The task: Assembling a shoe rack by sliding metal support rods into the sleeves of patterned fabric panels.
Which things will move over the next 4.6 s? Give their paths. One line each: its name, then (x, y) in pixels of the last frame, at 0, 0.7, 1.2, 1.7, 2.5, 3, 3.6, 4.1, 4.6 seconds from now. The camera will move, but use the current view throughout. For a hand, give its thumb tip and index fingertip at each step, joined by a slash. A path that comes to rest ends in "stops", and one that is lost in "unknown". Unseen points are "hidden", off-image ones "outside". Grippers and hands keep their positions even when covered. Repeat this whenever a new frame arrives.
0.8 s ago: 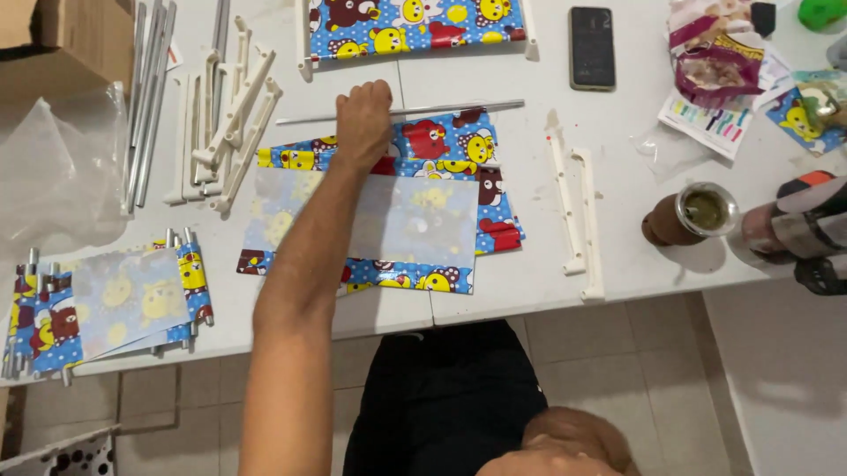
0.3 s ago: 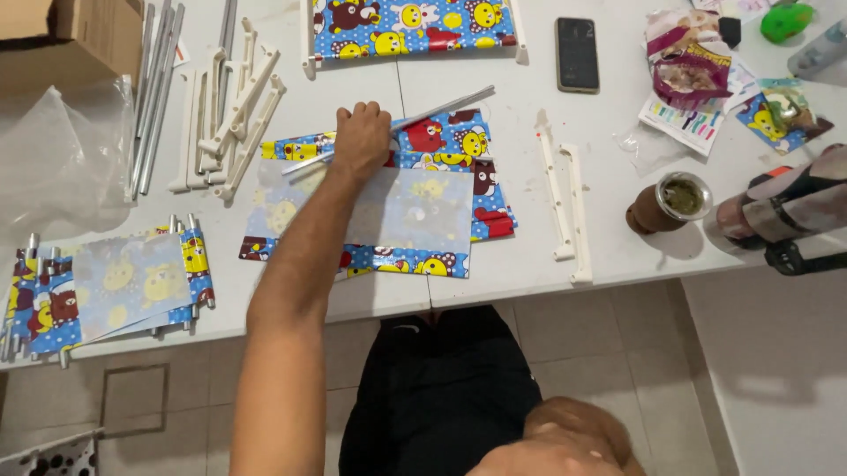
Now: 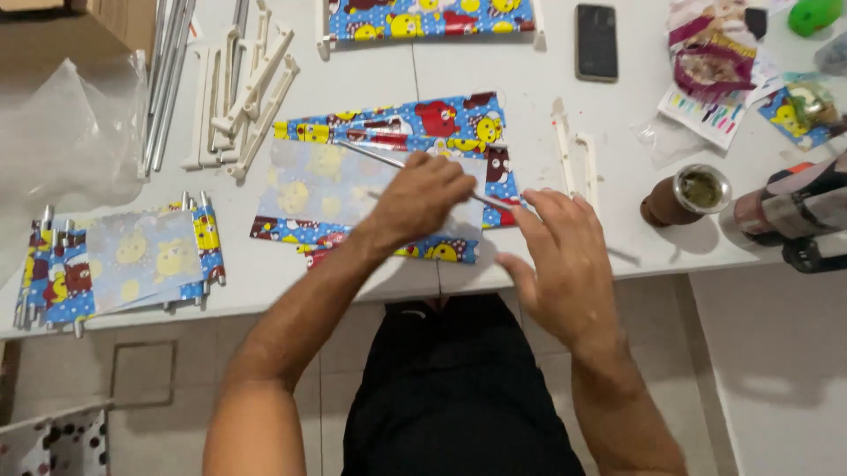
long metal rod: (482, 198) (609, 345) (603, 316) (461, 274) (384, 258) (388, 239) (360, 135) (391, 149) (383, 152)
blue cartoon fabric panel with white backing: (369, 196) (372, 197) (384, 197) (371, 187) (402, 205) (392, 194) (360, 211) (378, 209) (384, 205)
white plastic side bracket: (565, 165) (565, 165) (565, 165) (565, 165) (565, 165) (570, 179) (560, 191) (566, 194) (533, 208)
left hand: (468, 189)/(464, 187) (472, 262)/(472, 248) (468, 277)/(470, 264) (429, 257)/(428, 252) (465, 272)/(470, 270) (459, 248)/(473, 245) (464, 130)/(468, 135) (464, 178)/(470, 160) (473, 244)/(476, 227)
right hand: (487, 276)/(508, 224) (608, 349)/(599, 333) (581, 310)/(571, 301) (561, 303)/(565, 289) (483, 278)/(486, 248) (563, 198)/(578, 178) (559, 197)/(561, 192) (590, 211)/(566, 191) (541, 210)/(534, 187)

